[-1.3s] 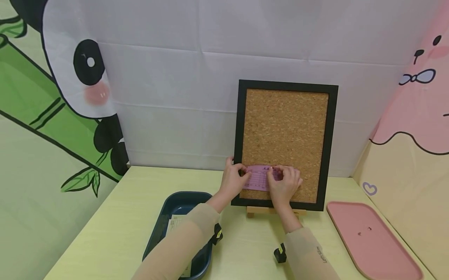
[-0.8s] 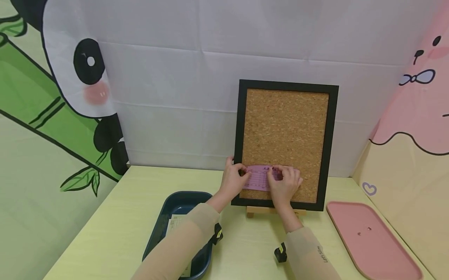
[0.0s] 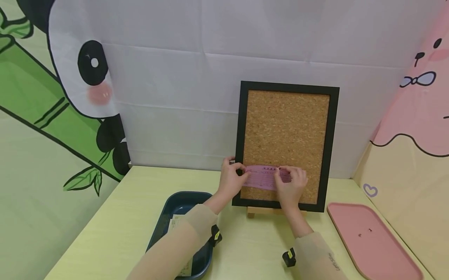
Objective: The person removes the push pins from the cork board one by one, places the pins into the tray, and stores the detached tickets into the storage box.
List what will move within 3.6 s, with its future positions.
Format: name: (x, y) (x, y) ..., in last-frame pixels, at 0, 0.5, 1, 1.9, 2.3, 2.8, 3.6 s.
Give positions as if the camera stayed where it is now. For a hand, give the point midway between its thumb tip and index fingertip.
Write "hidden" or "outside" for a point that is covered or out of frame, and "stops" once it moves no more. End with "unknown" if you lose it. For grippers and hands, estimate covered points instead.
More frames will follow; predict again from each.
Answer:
pink paper ticket: (265, 177) (261, 175) (249, 169) (203, 182) (185, 203) (181, 224) (182, 245)
small push pin: (278, 169) (291, 167) (321, 168) (359, 198) (364, 209) (363, 229) (370, 239)
left hand: (242, 173) (232, 169) (221, 165) (175, 172) (163, 186) (166, 198) (180, 217)
right hand: (272, 168) (286, 167) (315, 169) (356, 196) (359, 210) (356, 229) (361, 240)

